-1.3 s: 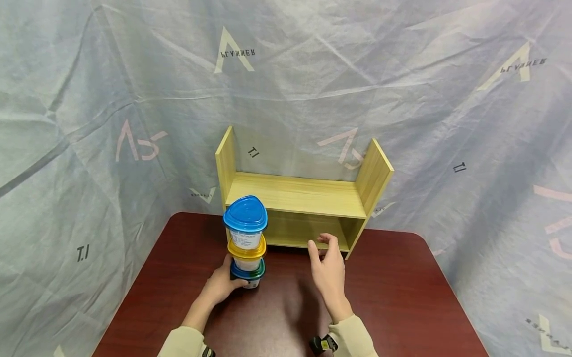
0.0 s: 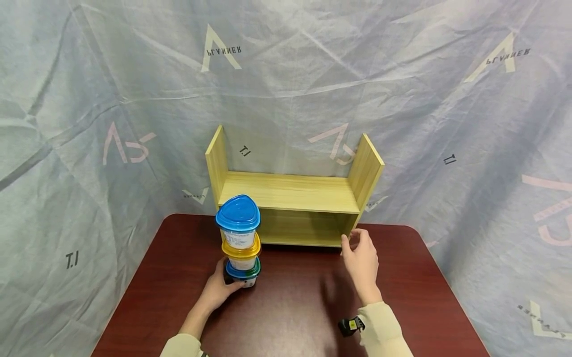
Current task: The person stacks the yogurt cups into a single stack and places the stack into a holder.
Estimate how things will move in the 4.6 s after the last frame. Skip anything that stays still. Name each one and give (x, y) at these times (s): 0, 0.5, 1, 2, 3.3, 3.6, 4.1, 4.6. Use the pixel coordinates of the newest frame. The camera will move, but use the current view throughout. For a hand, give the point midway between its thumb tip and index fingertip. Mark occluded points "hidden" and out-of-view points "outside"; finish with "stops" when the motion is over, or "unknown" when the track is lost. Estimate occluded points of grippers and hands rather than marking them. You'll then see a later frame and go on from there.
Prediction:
right hand: (358, 233) (365, 222) (373, 211) (375, 203) stops

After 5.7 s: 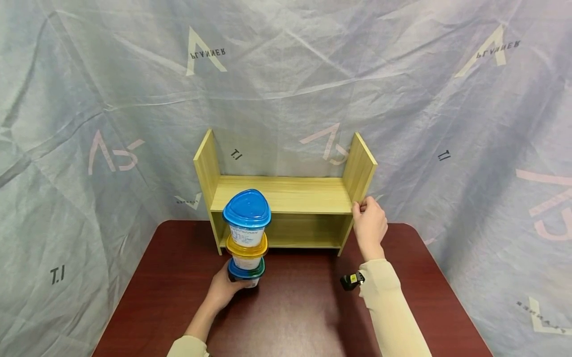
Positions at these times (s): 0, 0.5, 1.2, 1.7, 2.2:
stack of three yogurt cups with blue and yellow lids: (247, 247) (251, 243) (255, 233) (257, 225) (258, 217)
left hand: (257, 266) (260, 262) (266, 256) (269, 249) (271, 245)

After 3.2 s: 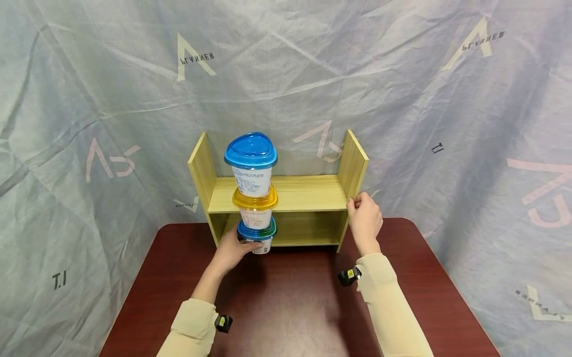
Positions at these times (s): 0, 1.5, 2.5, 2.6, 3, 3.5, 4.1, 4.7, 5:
stack of three yogurt cups with blue and yellow lids: (255, 200) (257, 181) (264, 172) (265, 171) (266, 166) (268, 163) (269, 160) (265, 157) (265, 156)
left hand: (268, 231) (272, 219) (278, 211) stops

